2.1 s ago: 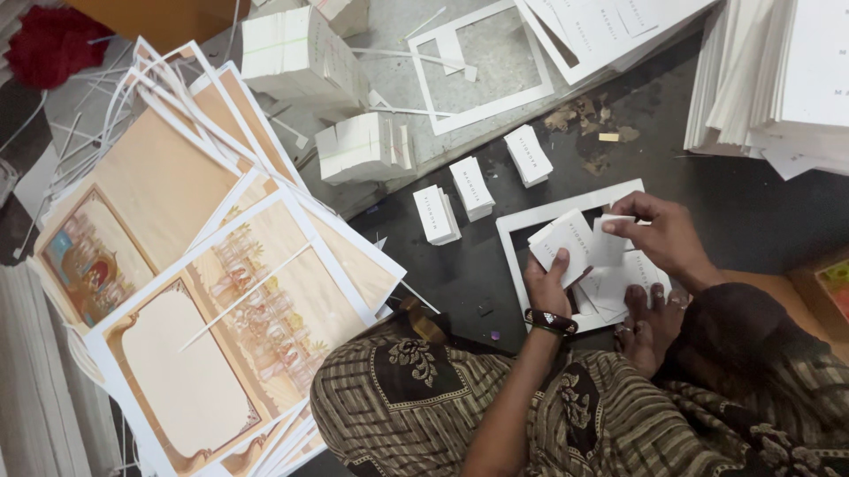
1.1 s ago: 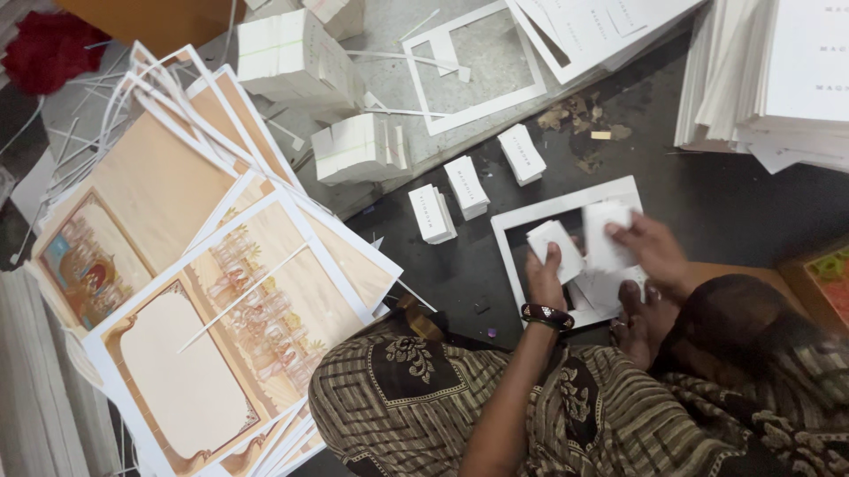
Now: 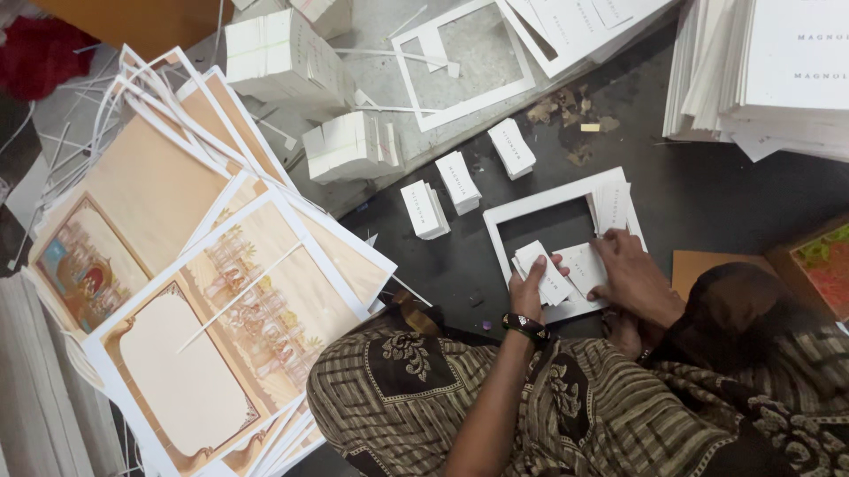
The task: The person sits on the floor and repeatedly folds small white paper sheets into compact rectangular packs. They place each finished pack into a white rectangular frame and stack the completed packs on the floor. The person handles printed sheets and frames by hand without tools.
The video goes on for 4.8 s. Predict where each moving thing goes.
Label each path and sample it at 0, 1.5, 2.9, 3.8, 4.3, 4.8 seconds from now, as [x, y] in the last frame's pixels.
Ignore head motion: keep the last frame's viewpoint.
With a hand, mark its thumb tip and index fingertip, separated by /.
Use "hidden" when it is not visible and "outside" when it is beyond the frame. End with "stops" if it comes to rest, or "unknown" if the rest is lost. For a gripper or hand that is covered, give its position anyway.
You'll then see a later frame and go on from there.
bunch of small white cards: [541, 272] [521, 264] [548, 248] [554, 241] [556, 229] [520, 140]
left hand: [541, 259]/[544, 254] [518, 249]/[524, 243] [556, 254]/[543, 238] [542, 258]/[533, 218] [549, 245]/[535, 211] [552, 253]/[544, 229]
right hand: [591, 301]/[594, 243] [596, 278]/[590, 259] [559, 255]/[549, 235] [567, 250]/[551, 219] [568, 239]/[554, 207] [510, 139]/[523, 131]

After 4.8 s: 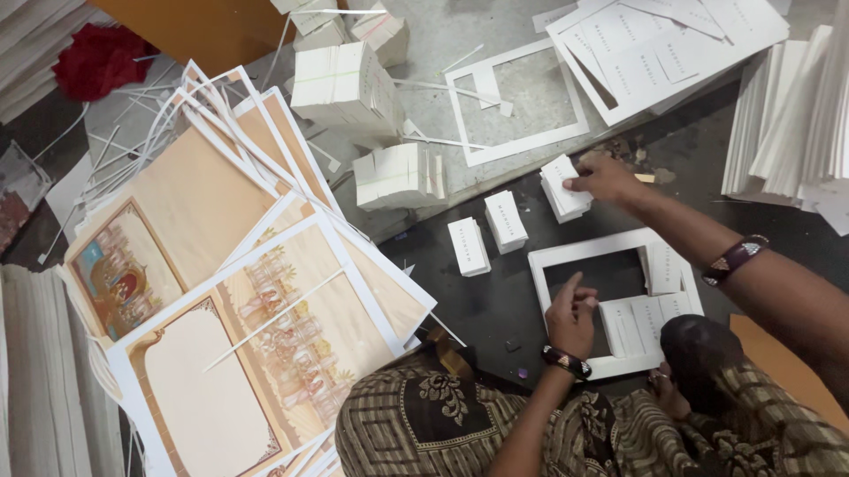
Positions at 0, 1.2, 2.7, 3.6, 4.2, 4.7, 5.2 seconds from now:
bunch of small white cards: hidden [635, 267] [631, 277] [605, 279] [592, 327] [574, 318] [570, 320]
left hand: [588, 299]/[580, 273] [643, 273]/[621, 265] [638, 274]/[623, 267] [599, 288]/[589, 282] [593, 331]/[585, 325] [578, 315]/[575, 304] [573, 316]/[573, 309]
right hand: [554, 181]/[566, 173] [648, 240]/[639, 253] [610, 261]/[597, 245] [606, 225]/[623, 239] [626, 339]/[624, 289] [634, 336]/[625, 294] [661, 291]/[666, 277]

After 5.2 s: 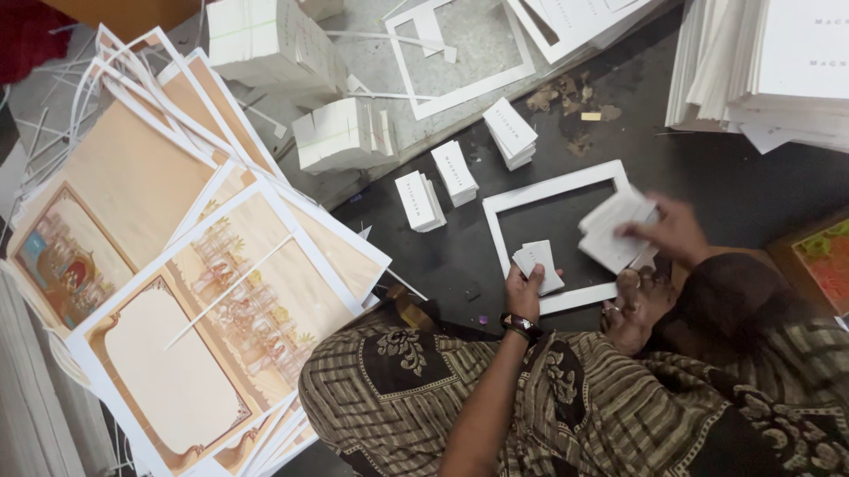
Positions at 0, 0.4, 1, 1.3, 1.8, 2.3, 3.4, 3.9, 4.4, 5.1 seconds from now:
bunch of small white cards: [537, 266] [535, 259] [564, 259] [562, 258] [584, 260] [583, 266] [580, 256] [558, 257] [600, 284] [581, 231]
single white printed card: hidden hidden hidden hidden hidden [545, 287] [440, 266] stops
left hand: [539, 263]/[540, 255] [535, 257]/[532, 242] [556, 253]/[551, 239] [553, 246]/[552, 242] [559, 243]/[583, 247] [559, 237]/[575, 237] [552, 235]/[569, 233] [548, 237]/[569, 242] [564, 235]/[585, 224] [598, 255]/[568, 218]
right hand: [620, 229]/[625, 215] [592, 224]/[591, 203] [567, 228]/[567, 222] [572, 256]/[569, 248] [606, 249]/[585, 245] [596, 256]/[581, 259] [572, 258]/[577, 237] [698, 139]/[636, 153] [546, 205]/[557, 181] [595, 259]/[594, 212]

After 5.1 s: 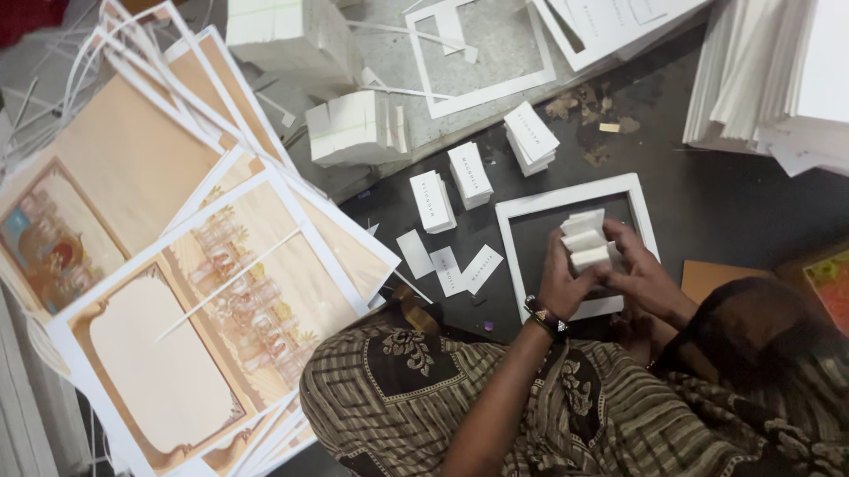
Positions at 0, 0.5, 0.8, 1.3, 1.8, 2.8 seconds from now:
bunch of small white cards: [586, 242] [579, 256] [577, 254] [576, 243] [579, 243] [599, 157]
left hand: [603, 267]/[573, 229] [592, 284]/[548, 225] [584, 274]/[551, 223] [574, 264]/[565, 223] [564, 254]/[566, 220] [539, 242]/[510, 220]
right hand: [600, 271]/[600, 224] [573, 277]/[576, 215] [579, 272]/[576, 211] [571, 283]/[562, 245] [586, 268]/[585, 217] [605, 149]/[595, 132]

